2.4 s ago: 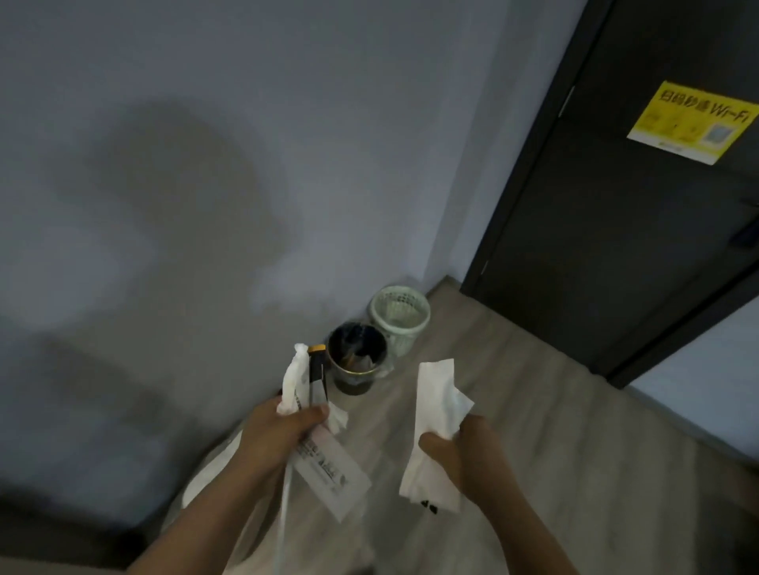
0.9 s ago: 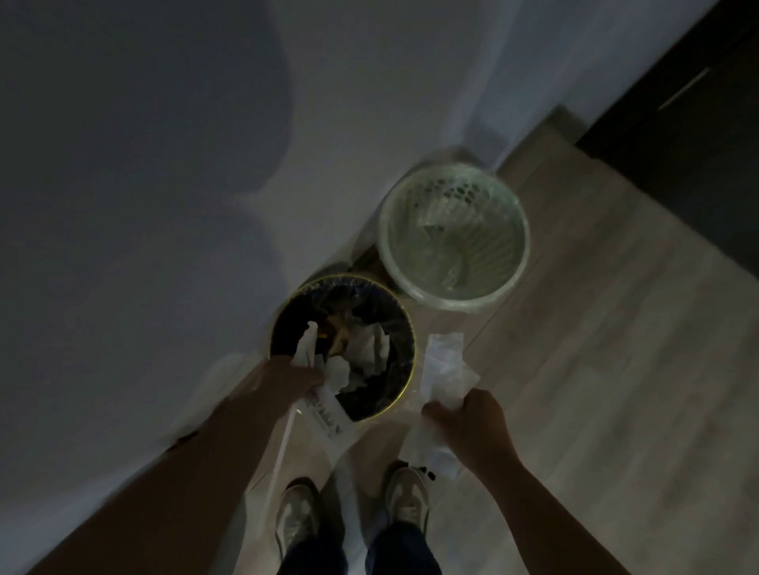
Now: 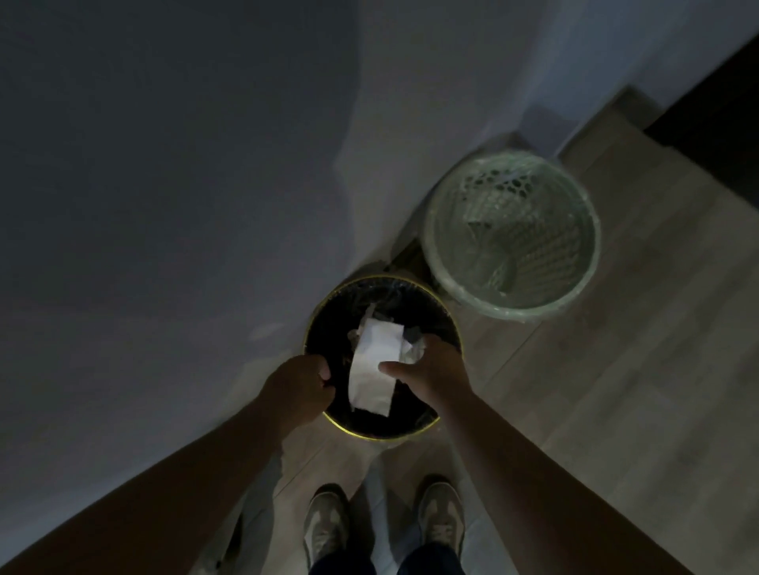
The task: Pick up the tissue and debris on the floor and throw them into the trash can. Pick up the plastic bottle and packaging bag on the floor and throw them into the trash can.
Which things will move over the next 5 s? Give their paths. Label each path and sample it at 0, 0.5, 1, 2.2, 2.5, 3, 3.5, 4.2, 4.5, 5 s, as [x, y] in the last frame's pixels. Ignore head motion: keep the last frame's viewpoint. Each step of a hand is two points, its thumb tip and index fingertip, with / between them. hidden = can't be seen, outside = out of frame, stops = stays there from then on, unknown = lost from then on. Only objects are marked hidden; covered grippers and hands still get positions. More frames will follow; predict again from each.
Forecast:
folded white tissue: [377, 365] [305, 400] hidden hidden hidden hidden hidden hidden hidden hidden
left hand: [330, 384]/[325, 371] [270, 464]/[275, 414] unknown
right hand: [379, 363]/[414, 336] [407, 459]/[385, 402] unknown

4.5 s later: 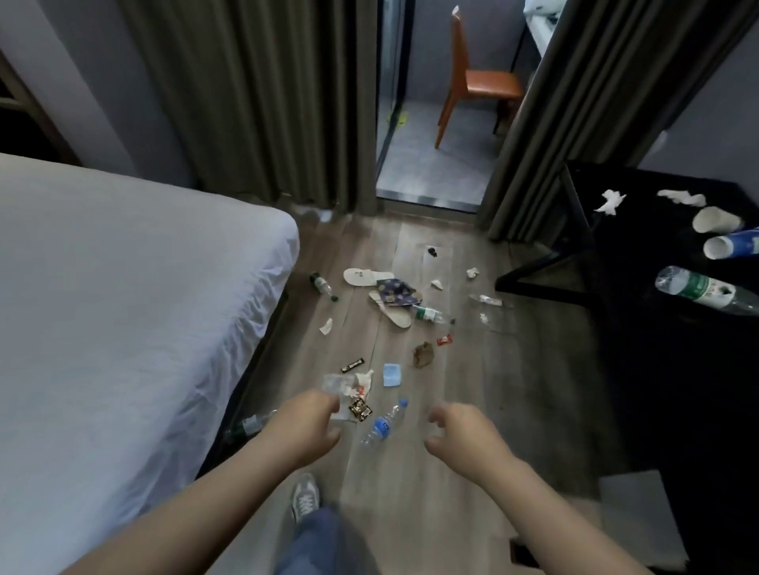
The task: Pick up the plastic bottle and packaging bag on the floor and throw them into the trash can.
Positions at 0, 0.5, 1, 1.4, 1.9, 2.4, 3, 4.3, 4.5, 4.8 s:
clear plastic bag bunched with wrappers and tissue: [350, 395] [350, 395] [350, 395] [350, 395] [351, 396] [353, 396] [353, 398] [343, 410] stops
left hand: [342, 419]/[342, 403] [345, 355]/[343, 349] [349, 401]/[348, 396] [349, 396]/[348, 388] [358, 396]/[356, 382] [359, 405]/[356, 395] [366, 408]/[367, 378] [354, 407]/[340, 384] stops
right hand: [431, 435]/[429, 419] [392, 371]/[403, 368] [384, 408]/[395, 407] [377, 403]/[389, 399] [372, 411]/[391, 409] [388, 411]/[402, 409] stops

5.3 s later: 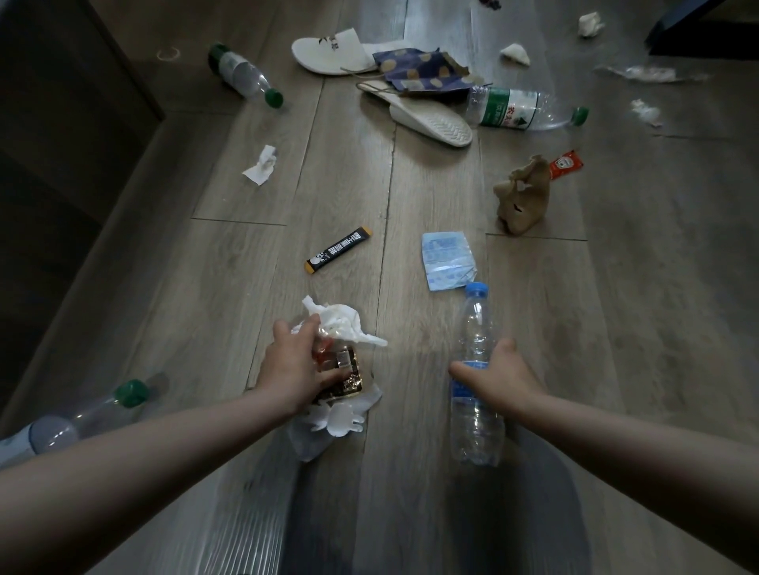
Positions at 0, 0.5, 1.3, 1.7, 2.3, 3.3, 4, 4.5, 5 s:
clear bottle with blue cap and label: [476, 378] [477, 379] [478, 379] [478, 379] [494, 301] hidden hidden hidden hidden
clear plastic bag bunched with wrappers and tissue: [336, 375] [342, 373] [355, 367] [349, 346] [374, 285] hidden hidden hidden hidden
left hand: [350, 372]/[328, 318] [346, 356]/[327, 340] [360, 377]/[339, 330] [351, 331]/[341, 325] [381, 258]/[368, 257] unknown
right hand: [451, 366]/[489, 350] [451, 365]/[489, 350] [451, 365]/[488, 349] [453, 365]/[490, 349] [469, 292]/[492, 277] unknown

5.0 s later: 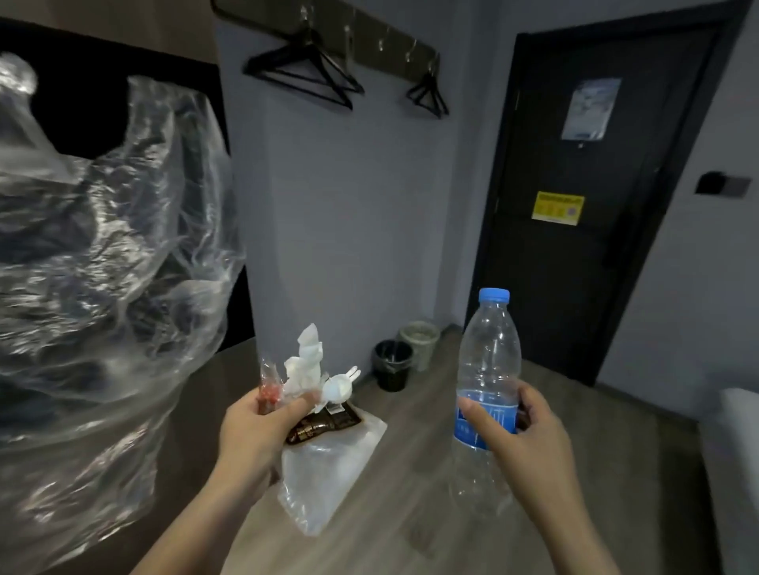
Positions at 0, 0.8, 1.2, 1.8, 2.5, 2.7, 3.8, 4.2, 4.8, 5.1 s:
clear bottle with blue cap and label: [487, 405] [473, 314] [476, 292] [461, 282] [448, 309] [445, 326] [436, 352] [417, 343] stops
clear plastic bag bunched with wrappers and tissue: [321, 424] [384, 306] [404, 284] [401, 279] [404, 312] [401, 326] [397, 352] stops
left hand: [321, 396]/[311, 392] [388, 274]/[382, 276] [410, 252]/[403, 259] [404, 254]/[399, 255] [404, 287]/[403, 287] [402, 302]/[401, 301] [405, 331]/[398, 333] [402, 313]/[397, 314] [413, 270]/[406, 270] [400, 256]/[389, 256]
right hand: [464, 404]/[494, 375] [448, 275]/[461, 267] [457, 254]/[466, 250] [443, 244]/[448, 245] [438, 273]/[441, 272] [433, 288]/[437, 290] [423, 314]/[433, 319] [427, 308]/[428, 308] [425, 266]/[421, 266] [407, 243]/[398, 241]

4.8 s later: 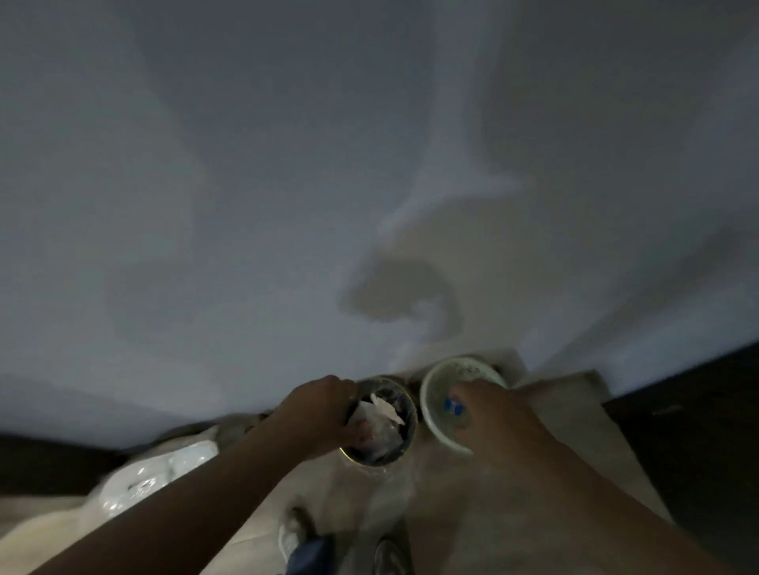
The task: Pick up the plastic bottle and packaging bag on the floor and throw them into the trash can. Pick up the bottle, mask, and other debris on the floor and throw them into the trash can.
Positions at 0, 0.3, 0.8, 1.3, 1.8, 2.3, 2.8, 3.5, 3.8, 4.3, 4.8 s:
left hand: [364, 420]/[359, 387] [160, 477]/[147, 422] unknown
right hand: [443, 416]/[442, 386] [236, 418]/[226, 360] unknown

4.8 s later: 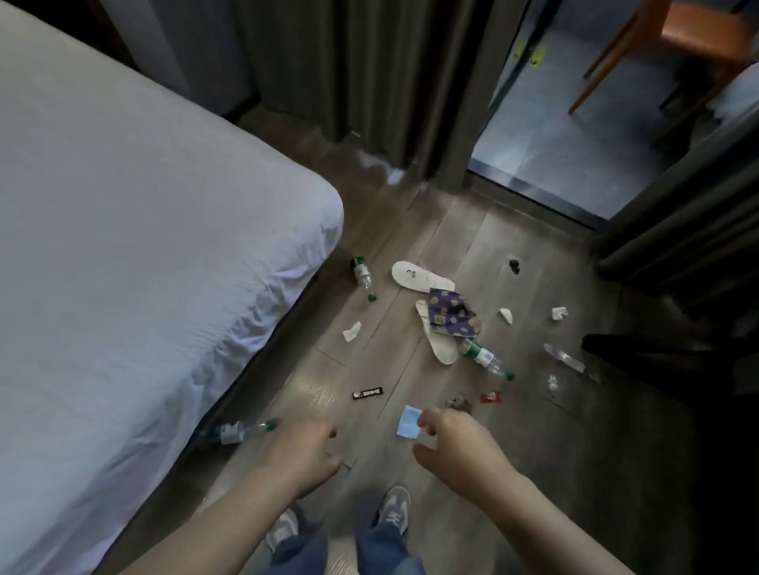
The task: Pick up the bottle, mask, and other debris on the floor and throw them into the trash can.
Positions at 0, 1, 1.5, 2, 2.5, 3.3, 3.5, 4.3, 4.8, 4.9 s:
clear bottle with green cap and label: [234, 433] [234, 433] [235, 431] [292, 417] [297, 410] [310, 423] [326, 422] [341, 422] [333, 422] [329, 422]
small white tissue scrap: [352, 332] [352, 332] [352, 332] [352, 332] [350, 334] [376, 393] stops
brown cardboard cup holder: [460, 405] [460, 405] [460, 405] [460, 405] [460, 405] [460, 405] [460, 405] [441, 409] [435, 419] [428, 418]
left hand: [341, 450]/[338, 429] [280, 427]/[277, 413] [261, 434]/[262, 418] [314, 403]/[308, 391] [321, 391]/[312, 382] [337, 408]/[331, 398] [354, 409]/[348, 398] [370, 411]/[363, 403] [362, 410]/[355, 401] [358, 409]/[352, 399]
right hand: [414, 438]/[413, 413] [327, 412]/[326, 400] [326, 428]/[324, 417] [355, 386]/[356, 373] [344, 348]/[345, 328] [368, 411]/[368, 392] [385, 405]/[390, 386] [416, 413]/[423, 388] [401, 429]/[409, 408] [398, 422]/[404, 409]

